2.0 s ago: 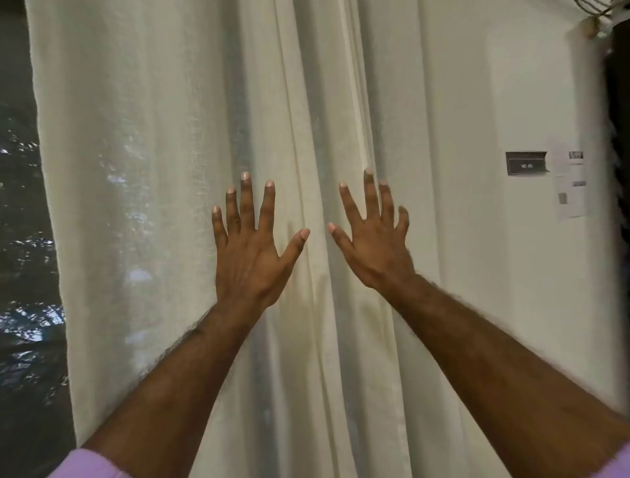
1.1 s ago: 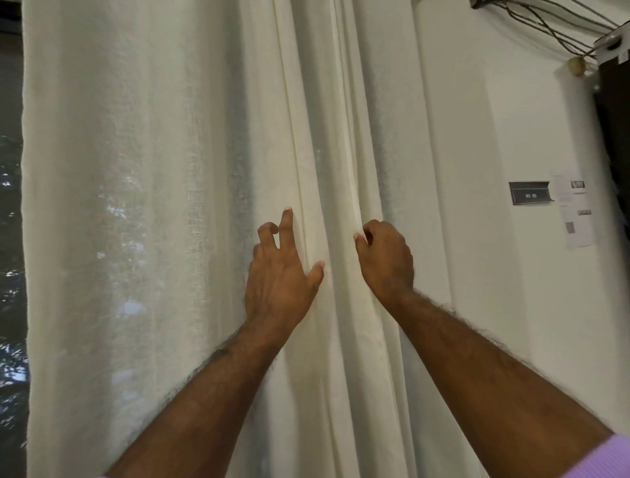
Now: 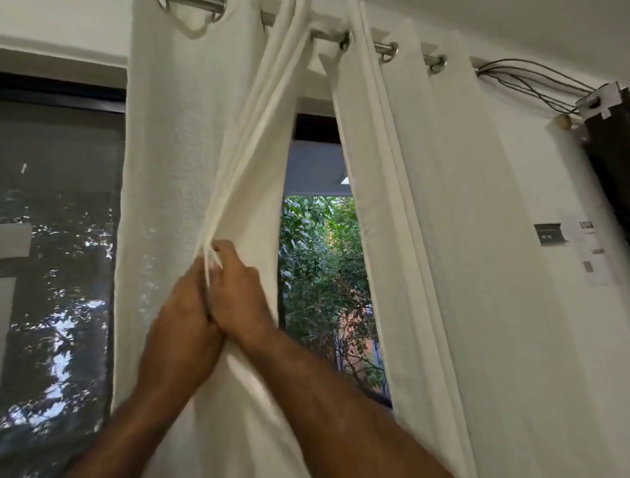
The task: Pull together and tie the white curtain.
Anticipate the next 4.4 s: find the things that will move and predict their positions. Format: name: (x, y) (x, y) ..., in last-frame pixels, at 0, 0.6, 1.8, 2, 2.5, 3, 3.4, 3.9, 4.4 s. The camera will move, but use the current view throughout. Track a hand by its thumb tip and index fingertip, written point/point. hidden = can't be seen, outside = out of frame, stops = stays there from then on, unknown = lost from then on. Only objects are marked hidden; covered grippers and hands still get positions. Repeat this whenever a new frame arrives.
white curtain: (202, 266) (226, 267) (109, 304) (27, 317) (131, 313) (132, 325) (112, 395) outside outside
left hand: (214, 310)/(207, 256) (270, 311)/(281, 279) (99, 293)/(96, 288) (40, 285)/(32, 281) (179, 331)/(150, 309) (175, 328)/(191, 313) (189, 376)/(186, 327) outside/(172, 473) outside
right hand: (211, 263)/(210, 248) (277, 245)/(304, 242) (107, 266)/(118, 259) (76, 260)/(85, 267) (220, 268)/(226, 270) (211, 283)/(220, 279) (162, 335)/(154, 349) outside outside

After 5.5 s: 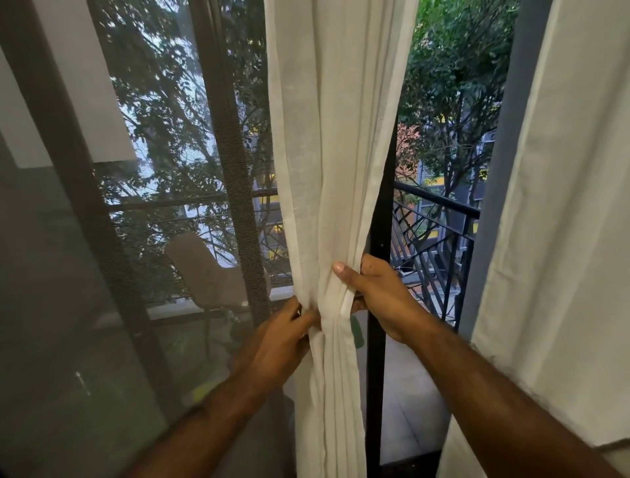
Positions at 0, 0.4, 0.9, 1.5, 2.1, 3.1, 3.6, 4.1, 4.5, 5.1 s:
white curtain: (330, 217) (328, 219) (348, 220) (336, 207) (319, 210) (320, 211) (339, 208) (361, 207) stops
left hand: (313, 339)/(325, 312) (332, 322)/(328, 329) (377, 312)/(343, 271) (342, 300)/(312, 278) (323, 278)/(315, 268) (321, 288)/(305, 281) (344, 291)/(348, 281) (357, 307)/(364, 283) (356, 288)/(363, 275) (357, 284)/(370, 270)
right hand: (338, 263)/(332, 255) (341, 268)/(334, 259) (359, 322)/(340, 288) (356, 277)/(347, 271) (316, 274)/(313, 262) (340, 308)/(339, 279) (343, 314)/(361, 264) (369, 295)/(378, 263) (362, 303)/(370, 276) (380, 303)/(369, 292)

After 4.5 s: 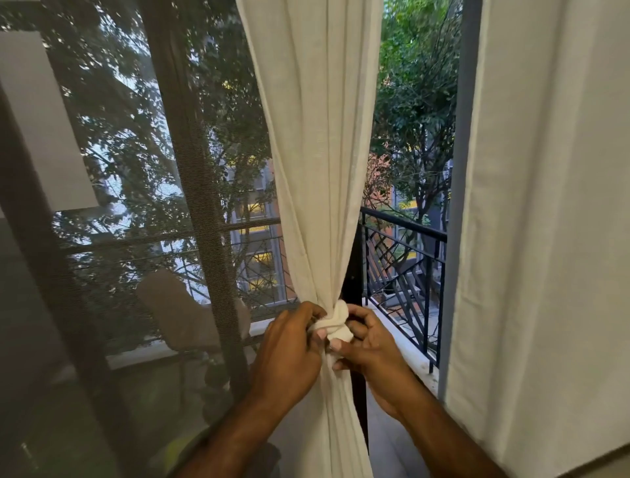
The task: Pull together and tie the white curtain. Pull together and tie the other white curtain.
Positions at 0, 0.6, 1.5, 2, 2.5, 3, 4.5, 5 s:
white curtain: (320, 246) (323, 243) (359, 213) outside stops
white curtain: (543, 241) (543, 241) (543, 241) (543, 241) (543, 241) outside outside outside
left hand: (322, 328)/(328, 314) (323, 324)/(335, 309) (364, 291)/(361, 286) (497, 189)/(490, 166) outside/(623, 64) (554, 118)/(610, 36) (527, 78)/(571, 30) (591, 44)/(594, 33)
right hand: (329, 343)/(337, 313) (347, 342)/(337, 330) (379, 355)/(368, 344) (531, 222)/(511, 219) outside outside outside/(569, 1) outside

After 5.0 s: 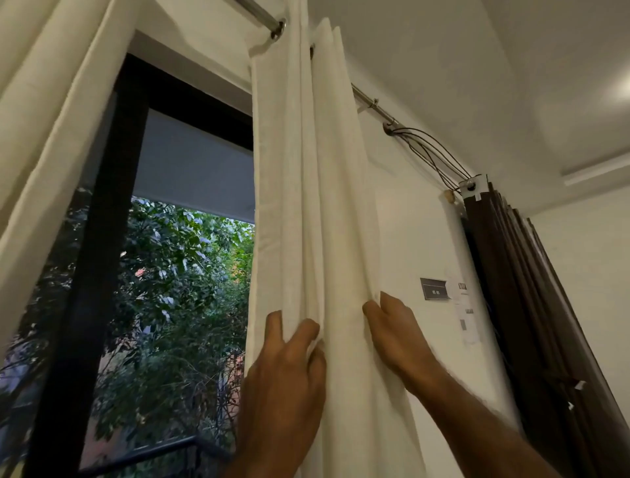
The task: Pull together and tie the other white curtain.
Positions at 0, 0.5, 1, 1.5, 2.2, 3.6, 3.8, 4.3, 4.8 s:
white curtain: (315, 296) (300, 285) (164, 269) (247, 343) (252, 429) outside outside outside outside
left hand: (324, 341)/(322, 332) (319, 360)/(309, 313) (124, 299)/(146, 263) (260, 353)/(278, 336) (243, 400)/(242, 327) outside outside outside outside
right hand: (366, 298)/(361, 318) (329, 288)/(318, 300) (132, 250)/(123, 275) (289, 298)/(290, 316) (299, 345)/(285, 342) outside outside outside outside

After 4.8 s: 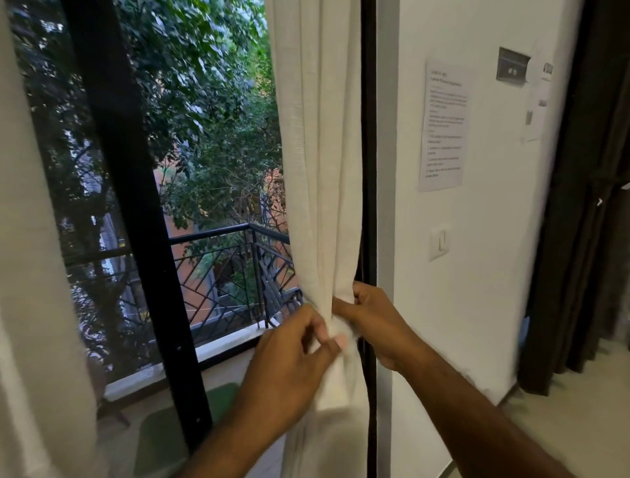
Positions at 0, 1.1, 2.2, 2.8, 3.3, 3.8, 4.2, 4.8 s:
white curtain: (325, 237) (323, 232) (319, 235) (312, 230) (306, 230) (298, 229) (286, 229) (299, 232)
left hand: (341, 334)/(326, 336) (348, 295)/(355, 272) (354, 318)/(352, 324) (357, 317)/(364, 296) (357, 320)/(347, 302) (341, 309)/(340, 302) (334, 293)/(331, 299) (340, 297)/(345, 283)
right hand: (321, 295)/(318, 290) (353, 316)/(348, 296) (363, 330)/(360, 310) (354, 333)/(357, 303) (355, 331)/(360, 310) (347, 331)/(348, 318) (330, 323)/(330, 311) (341, 324)/(337, 311)

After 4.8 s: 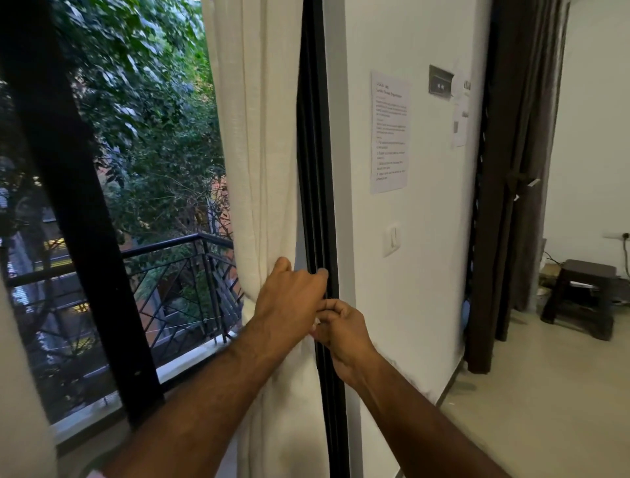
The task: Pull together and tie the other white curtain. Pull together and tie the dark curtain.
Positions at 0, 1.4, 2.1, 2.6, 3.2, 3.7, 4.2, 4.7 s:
dark brown curtain: (502, 192) (502, 192) (502, 192) (502, 192) (513, 137) (503, 130) (501, 117) (493, 109)
left hand: (312, 297)/(315, 284) (558, 191)/(551, 192) (553, 170)/(547, 169) (541, 156)/(530, 142) (508, 150)/(522, 126) (516, 144)/(506, 130) (503, 141)/(510, 122) (513, 123)/(501, 124)
right hand: (314, 324)/(309, 312) (589, 195)/(585, 198) (593, 168)/(590, 170) (565, 157)/(562, 157) (533, 137)/(538, 134) (529, 122)/(517, 127) (517, 121)/(513, 118) (509, 115)/(502, 120)

